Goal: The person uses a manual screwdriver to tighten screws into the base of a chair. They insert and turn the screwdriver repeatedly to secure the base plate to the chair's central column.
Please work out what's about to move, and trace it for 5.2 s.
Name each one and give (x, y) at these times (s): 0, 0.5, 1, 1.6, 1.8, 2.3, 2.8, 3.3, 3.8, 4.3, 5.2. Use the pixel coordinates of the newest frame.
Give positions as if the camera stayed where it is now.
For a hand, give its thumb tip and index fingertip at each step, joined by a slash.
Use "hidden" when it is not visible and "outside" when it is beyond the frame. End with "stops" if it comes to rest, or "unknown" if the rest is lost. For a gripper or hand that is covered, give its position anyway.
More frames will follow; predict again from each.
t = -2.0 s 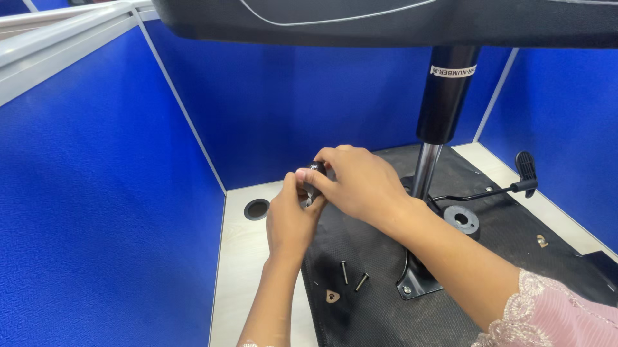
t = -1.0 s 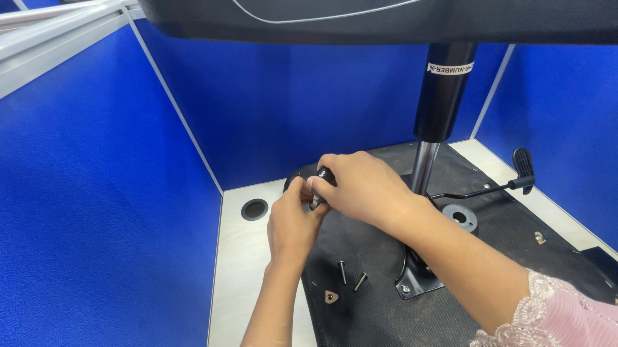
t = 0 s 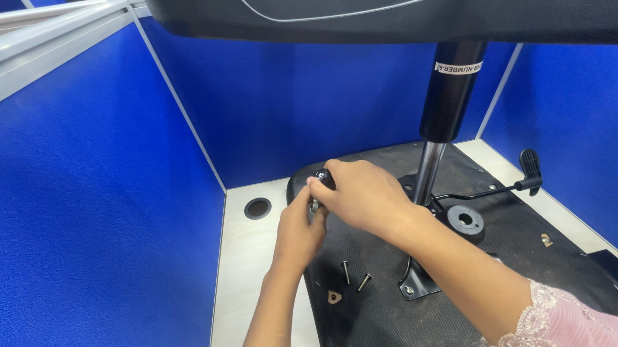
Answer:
black-handled screwdriver: (321, 190) (321, 191) (324, 193) (323, 198) (323, 202) (321, 205) (324, 208) (321, 211) (371, 251) (404, 287) (405, 292)
left hand: (327, 206)/(322, 196) (328, 209)/(316, 196) (325, 210)/(321, 197) (327, 213)/(321, 205) (332, 210)/(326, 192) (327, 213)/(319, 214) (337, 215)/(332, 202) (324, 222)/(319, 211) (335, 252)/(323, 221) (321, 235)/(327, 231) (368, 238)/(355, 220)
right hand: (312, 181)/(332, 185) (305, 188)/(326, 176) (317, 194)/(332, 183) (311, 197)/(331, 184) (325, 196)/(331, 178) (304, 198)/(333, 160) (324, 201)/(342, 199) (320, 210)/(317, 202) (382, 255)/(380, 240) (423, 309)/(425, 283) (420, 305)/(421, 284)

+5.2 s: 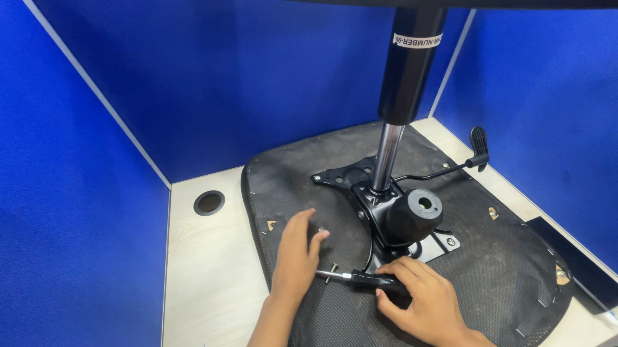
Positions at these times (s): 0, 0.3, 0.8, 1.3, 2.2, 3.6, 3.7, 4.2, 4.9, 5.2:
black-handled screwdriver: (365, 280) (364, 281) (366, 279) (377, 286) (386, 317) (392, 287) (394, 279) (405, 249) stops
short metal screw: (322, 229) (349, 249) stops
left hand: (325, 229)/(311, 210) (329, 253)/(324, 234) (385, 314)/(366, 268) outside/(386, 300) (355, 320)/(345, 301) (382, 332)/(377, 322) (383, 328)/(378, 311) (392, 315)/(360, 291) (376, 300)/(362, 293) (374, 295)/(366, 290)
right hand: (380, 292)/(381, 270) (378, 293)/(380, 272) (383, 294)/(389, 271) (394, 305)/(402, 283) (400, 330)/(412, 302) (377, 291)/(377, 301) (382, 283)/(379, 294) (402, 244)/(399, 246) (410, 247)/(402, 240) (400, 242)/(390, 245)

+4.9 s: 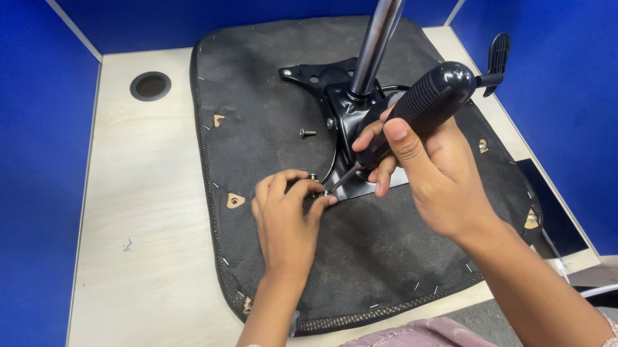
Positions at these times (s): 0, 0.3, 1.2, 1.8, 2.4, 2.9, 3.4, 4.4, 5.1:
black-handled screwdriver: (398, 130) (392, 127) (363, 118) (346, 115) (352, 124) (339, 134) (342, 147) (358, 146) (359, 142)
left hand: (334, 201)/(319, 192) (333, 194)/(325, 188) (326, 183)/(317, 176) (333, 186)/(317, 178) (333, 189)/(317, 181) (335, 190)/(319, 185) (331, 189)/(318, 186) (329, 189)/(317, 181) (330, 189)/(318, 180)
right hand: (396, 125)/(386, 122) (382, 116)/(367, 126) (351, 48)/(338, 46) (361, 17)/(325, 43) (342, 42)/(333, 38) (314, 65)/(314, 47) (358, 66)/(305, 88) (337, 97)/(337, 83) (348, 84)/(338, 30)

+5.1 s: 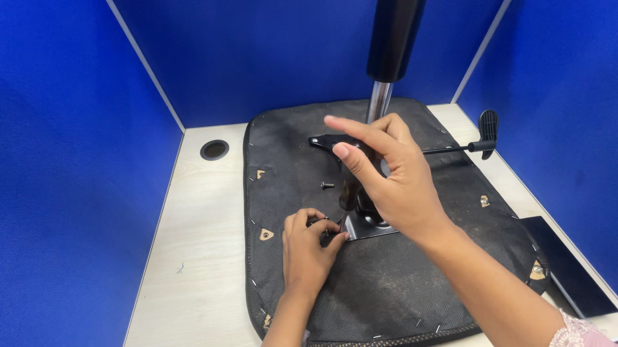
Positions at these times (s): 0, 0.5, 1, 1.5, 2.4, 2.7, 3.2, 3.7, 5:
black-handled screwdriver: (350, 190) (347, 184) (354, 184) (342, 183) (365, 182) (365, 183) (351, 183) (343, 181) (343, 183)
right hand: (338, 153)/(334, 123) (333, 147)/(333, 130) (358, 140)/(340, 139) (345, 140)/(324, 127) (392, 136)/(374, 136) (392, 142)/(372, 137) (369, 154)/(353, 135) (339, 145)/(343, 141) (331, 165)/(318, 136)

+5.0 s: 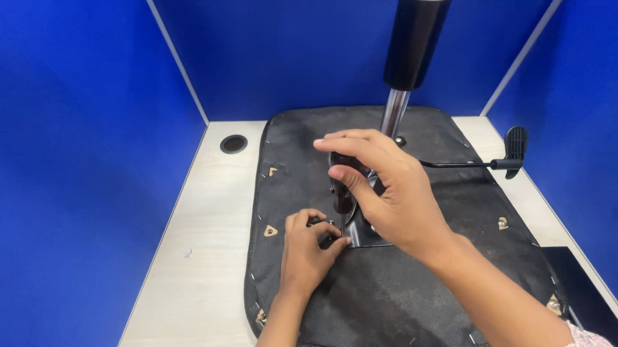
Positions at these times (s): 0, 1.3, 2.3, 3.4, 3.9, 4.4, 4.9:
black-handled screwdriver: (343, 193) (356, 188) (355, 189) (345, 186) (347, 183) (351, 181) (354, 186)
right hand: (333, 174)/(322, 145) (365, 172)/(343, 148) (359, 165)/(362, 138) (364, 169)/(353, 135) (361, 150)/(347, 128) (363, 141)/(353, 114) (373, 144)/(360, 131)

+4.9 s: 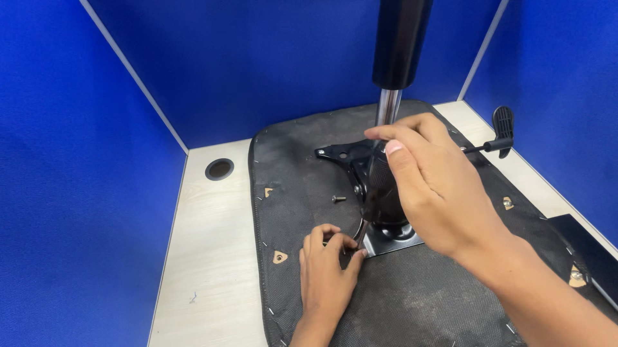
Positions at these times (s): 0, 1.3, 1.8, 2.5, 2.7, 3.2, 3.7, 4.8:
black-handled screwdriver: (375, 193) (359, 205) (368, 200) (358, 201) (363, 199) (370, 200) (376, 188) (373, 191)
right hand: (391, 145)/(371, 133) (356, 175)/(343, 151) (337, 178)/(376, 161) (348, 178)/(333, 151) (338, 187)/(345, 163) (374, 165)/(347, 154) (397, 150)/(374, 158) (386, 160)/(375, 127)

